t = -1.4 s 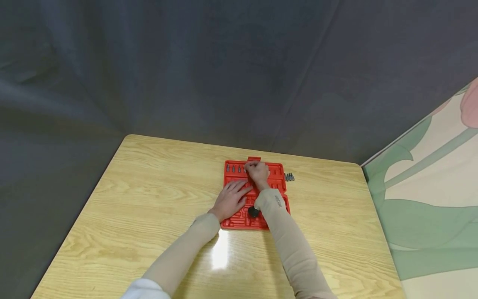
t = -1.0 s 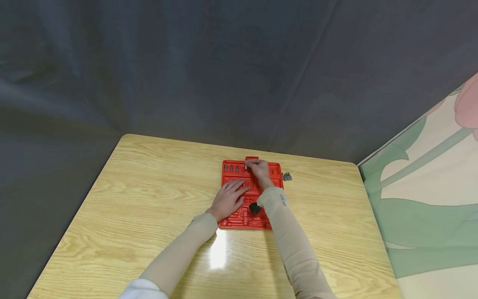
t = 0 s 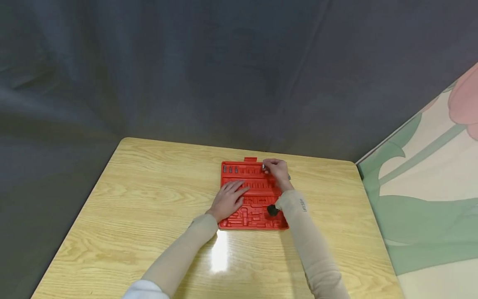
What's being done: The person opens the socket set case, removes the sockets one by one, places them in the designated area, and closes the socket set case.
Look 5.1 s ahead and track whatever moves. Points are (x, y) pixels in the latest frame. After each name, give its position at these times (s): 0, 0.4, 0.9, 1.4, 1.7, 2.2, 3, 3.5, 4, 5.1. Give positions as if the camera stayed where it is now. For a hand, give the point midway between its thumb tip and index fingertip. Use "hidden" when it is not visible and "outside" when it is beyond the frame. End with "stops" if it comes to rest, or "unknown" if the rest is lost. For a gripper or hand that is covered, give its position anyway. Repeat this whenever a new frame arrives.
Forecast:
small metal socket: (263, 167) (289, 168) (293, 175) stops
right hand: (270, 161) (295, 163) (299, 171) (297, 171) (299, 171) (300, 172) (254, 162) (242, 166) stops

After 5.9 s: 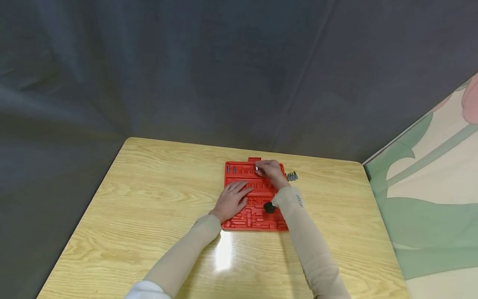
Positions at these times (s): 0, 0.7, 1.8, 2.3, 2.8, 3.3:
small metal socket: (256, 168) (302, 175) stops
right hand: (262, 163) (308, 170) (304, 172) (307, 172) (310, 172) (267, 160)

